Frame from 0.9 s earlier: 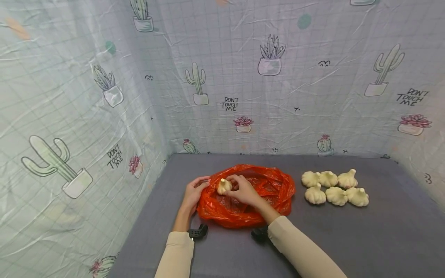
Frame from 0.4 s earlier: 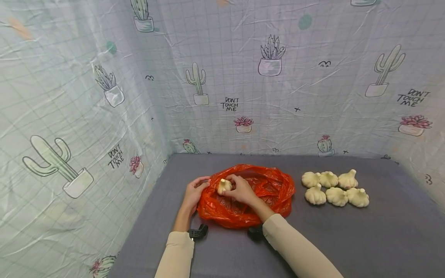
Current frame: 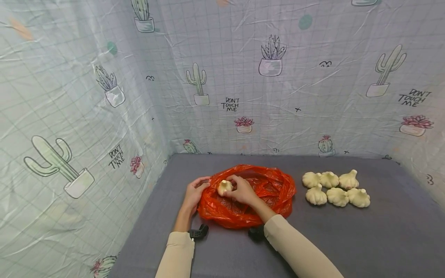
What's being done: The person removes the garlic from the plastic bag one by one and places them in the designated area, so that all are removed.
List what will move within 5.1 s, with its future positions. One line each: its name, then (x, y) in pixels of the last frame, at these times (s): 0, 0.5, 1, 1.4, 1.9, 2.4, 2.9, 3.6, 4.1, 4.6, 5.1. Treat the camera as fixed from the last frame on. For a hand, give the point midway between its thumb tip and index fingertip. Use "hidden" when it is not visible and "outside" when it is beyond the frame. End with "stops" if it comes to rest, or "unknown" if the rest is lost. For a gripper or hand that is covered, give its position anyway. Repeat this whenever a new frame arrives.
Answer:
white garlic bulb: (225, 188) (227, 189) (231, 189) (237, 189) (243, 191) (252, 192) (263, 193) (280, 198) (293, 201) (303, 206) (310, 209)
right hand: (223, 187) (226, 188) (230, 189) (235, 190) (242, 191) (251, 192) (262, 194) (279, 198) (294, 201) (304, 205) (311, 208)

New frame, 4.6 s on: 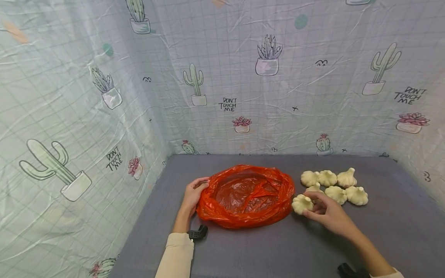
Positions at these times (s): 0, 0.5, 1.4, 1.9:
white garlic bulb: (302, 205) (309, 208) (316, 211) (316, 212)
right hand: (302, 204) (309, 207) (317, 211) (316, 211)

